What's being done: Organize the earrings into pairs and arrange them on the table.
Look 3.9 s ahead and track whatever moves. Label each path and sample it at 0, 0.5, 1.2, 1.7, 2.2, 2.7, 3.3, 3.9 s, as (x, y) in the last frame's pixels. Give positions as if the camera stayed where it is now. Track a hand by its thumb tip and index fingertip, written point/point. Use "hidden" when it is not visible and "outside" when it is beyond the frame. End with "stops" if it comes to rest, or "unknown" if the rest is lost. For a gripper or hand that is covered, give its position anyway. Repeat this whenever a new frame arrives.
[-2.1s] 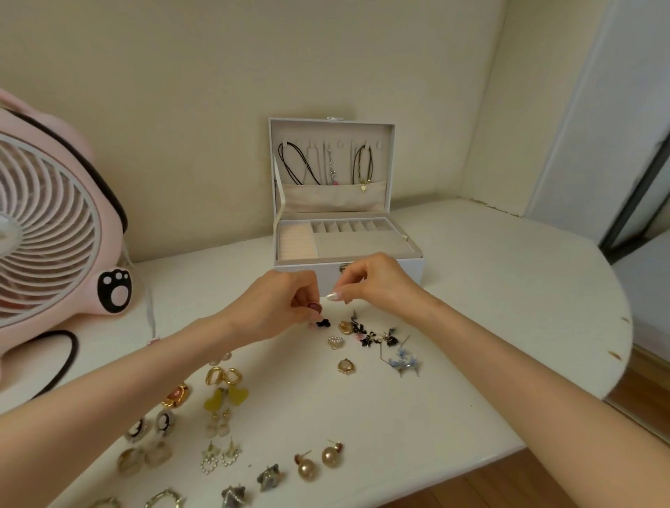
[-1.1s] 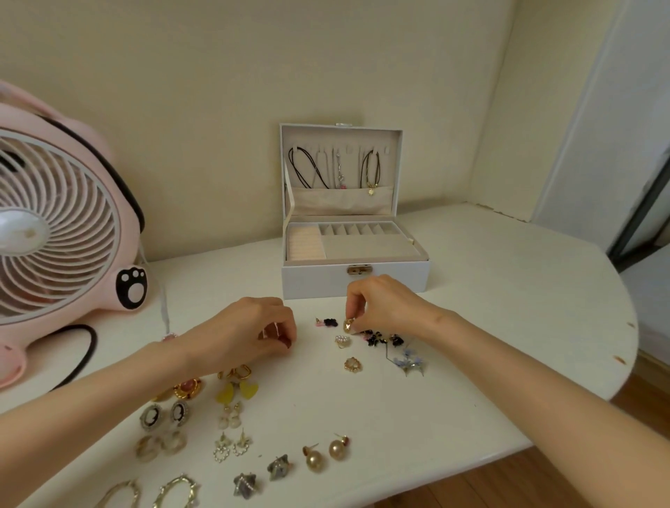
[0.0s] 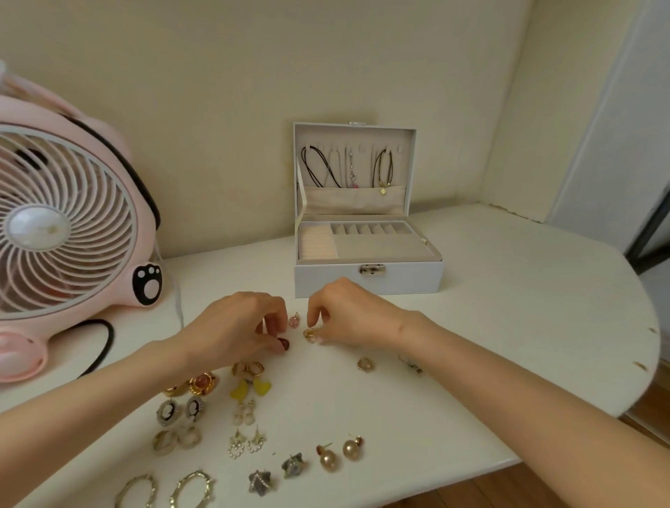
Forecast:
left hand: (293, 344)/(286, 330) (292, 339)/(283, 334) (287, 331)/(283, 335) (291, 331)/(284, 333) (281, 314)/(285, 317) (330, 314)/(325, 308) (350, 319)/(346, 311) (356, 326)/(351, 327)
right hand: (312, 328)/(306, 320) (324, 332)/(314, 331) (312, 338)/(309, 333) (304, 337)/(303, 328) (319, 303)/(318, 304) (363, 308)/(356, 302) (385, 334)/(386, 326) (396, 310)/(390, 308)

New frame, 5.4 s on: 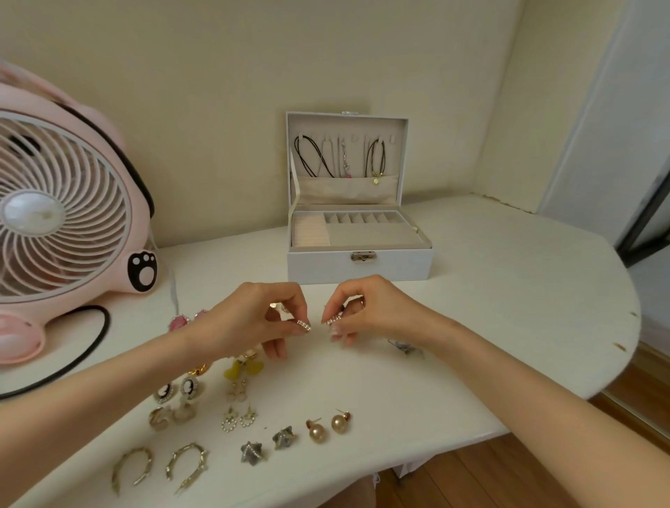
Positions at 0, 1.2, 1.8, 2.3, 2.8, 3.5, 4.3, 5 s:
pearl heart earring: (304, 325) (292, 307) (285, 334) (287, 338) (283, 350) stops
pearl heart earring: (335, 318) hidden (310, 333) (303, 339) (300, 342) (303, 351) (297, 346) (297, 346)
left hand: (308, 327)/(303, 323) (294, 304)/(290, 303) (289, 326)/(292, 305) (286, 330)/(293, 322) (291, 333)/(298, 329) (287, 342)/(296, 323) (297, 329)/(299, 318) (330, 328)/(331, 322)
right hand: (331, 332)/(325, 323) (302, 308)/(299, 303) (298, 353)/(293, 332) (301, 342)/(296, 334) (305, 334)/(299, 323) (298, 348)/(294, 319) (333, 312)/(335, 304) (394, 328)/(392, 322)

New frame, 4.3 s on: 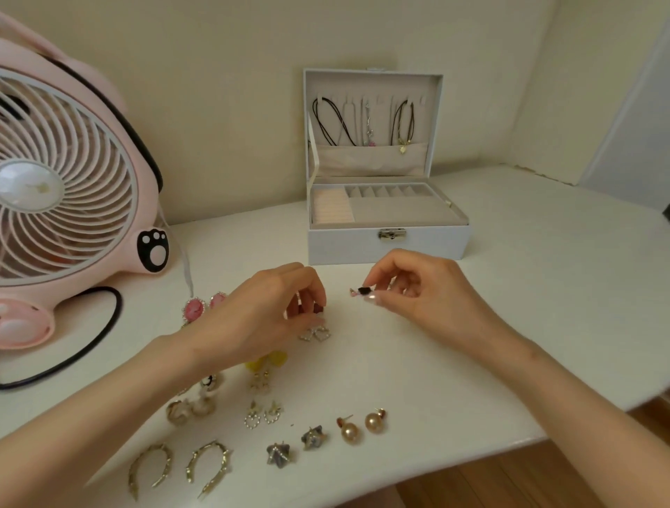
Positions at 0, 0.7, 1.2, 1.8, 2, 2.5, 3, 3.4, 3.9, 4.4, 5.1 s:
black and pink bear earring: (363, 291) (370, 290) (370, 290) (370, 290) (368, 290) (353, 305) (328, 330) (319, 333) (310, 367) stops
black and pink bow earring: hidden (403, 300) (403, 300) (404, 294) (405, 292) (379, 299) (356, 325) (348, 334) (338, 358) (332, 362) (333, 361)
small black dangling earring: hidden (428, 309) (416, 276) (430, 326) stops
left hand: (324, 315)/(326, 303) (360, 315)/(360, 307) (362, 297)/(367, 292) (360, 285)/(356, 277) (362, 289)/(355, 283) (349, 296)/(346, 291) (330, 318)/(336, 314) (323, 316)/(328, 323) (326, 352)/(326, 350) (325, 352)/(323, 340) (332, 344)/(322, 329)
right hand: (363, 298)/(366, 288) (429, 314)/(426, 307) (415, 275)/(422, 276) (391, 304)/(395, 298) (395, 281)/(403, 279) (376, 290)/(382, 289) (346, 318)/(339, 308) (351, 332)/(347, 322) (333, 351)/(332, 341) (325, 361)/(324, 338) (342, 338)/(343, 325)

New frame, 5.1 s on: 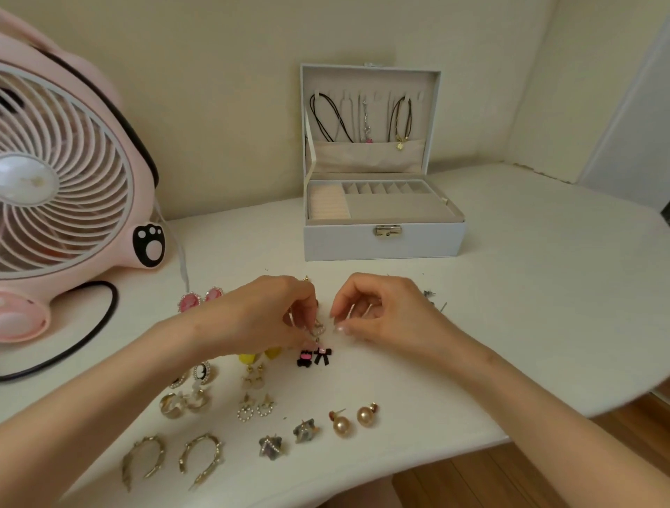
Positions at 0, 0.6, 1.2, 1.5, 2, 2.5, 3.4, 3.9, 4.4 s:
silver snake earring: (388, 284) (388, 285) (376, 282) (343, 323) (322, 386) (320, 390) stops
silver snake earring: (428, 295) (428, 295) (423, 277) (379, 310) (343, 369) (332, 376) (334, 382) stops
left hand: (325, 340)/(315, 324) (387, 284)/(384, 274) (387, 275)/(381, 267) (356, 310)/(352, 300) (323, 381)/(327, 374) (324, 383)/(322, 382) (337, 347)/(338, 337) (417, 317)/(400, 309) (424, 307)/(416, 275)
right hand: (335, 333)/(336, 320) (426, 294)/(421, 283) (418, 280)/(424, 274) (381, 306)/(382, 296) (351, 364)/(348, 358) (341, 377)/(333, 370) (401, 297)/(402, 288) (423, 318)/(420, 316) (406, 299)/(410, 292)

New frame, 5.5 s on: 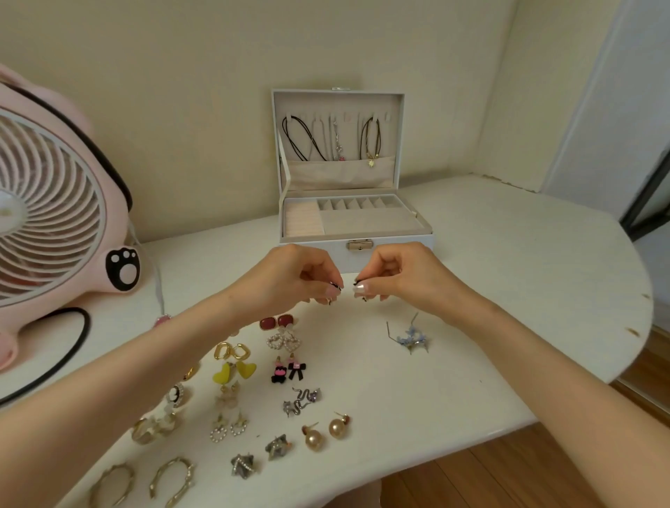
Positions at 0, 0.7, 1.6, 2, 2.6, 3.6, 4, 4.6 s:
small black dangling earring: (335, 287) (320, 315) (303, 292) stops
small black dangling earring: (359, 286) (335, 317) (317, 292) stops
pale blue flower earring: (406, 341) (406, 341) (406, 341) (406, 341) (406, 341) (406, 341) (391, 330) (371, 314)
pale blue flower earring: (419, 338) (419, 338) (419, 338) (419, 338) (419, 338) (419, 338) (394, 336) (396, 325)
left hand: (339, 290)/(343, 287) (330, 301)/(324, 302) (304, 278)/(302, 273) (301, 280)/(307, 278) (304, 296)/(312, 280) (414, 350)/(398, 334) (391, 343)/(386, 325) (372, 316)/(376, 306)
right hand: (356, 289)/(363, 286) (332, 308)/(334, 309) (326, 286)/(319, 280) (329, 289)/(320, 278) (335, 283)/(324, 272) (417, 339)/(421, 334) (387, 347)/(390, 335) (402, 318)/(397, 310)

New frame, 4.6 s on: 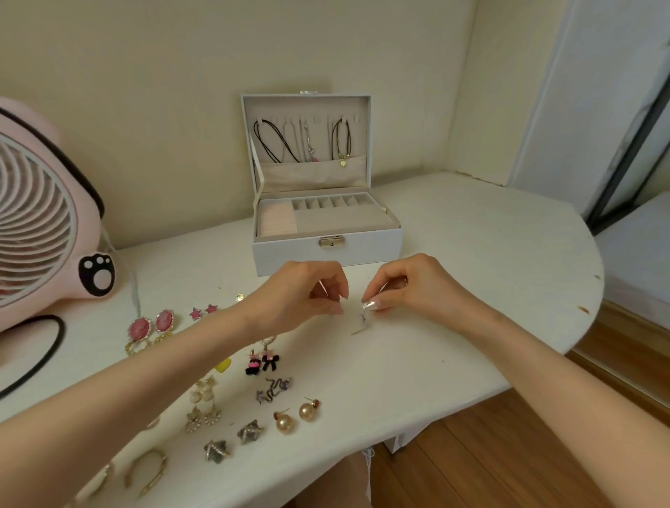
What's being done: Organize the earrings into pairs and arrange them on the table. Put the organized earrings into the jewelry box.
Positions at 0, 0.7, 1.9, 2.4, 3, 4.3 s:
pale blue flower earring: (340, 305) (331, 352) (300, 321) (300, 321) (300, 321) hidden
pale blue flower earring: (364, 314) (368, 327) (312, 317) (312, 317) (312, 317) hidden
open white jewelry box: (318, 195) (318, 195) (318, 195) (317, 194) (359, 194) (413, 247)
left hand: (342, 307)/(345, 297) (338, 333)/(338, 328) (268, 234)/(259, 220) (263, 239)/(259, 235) (325, 244)/(317, 239) (357, 333)/(335, 330)
right hand: (370, 307)/(365, 300) (364, 318)/(345, 291) (318, 258)/(315, 242) (329, 239)/(341, 233) (387, 242)/(401, 233) (437, 310)/(469, 325)

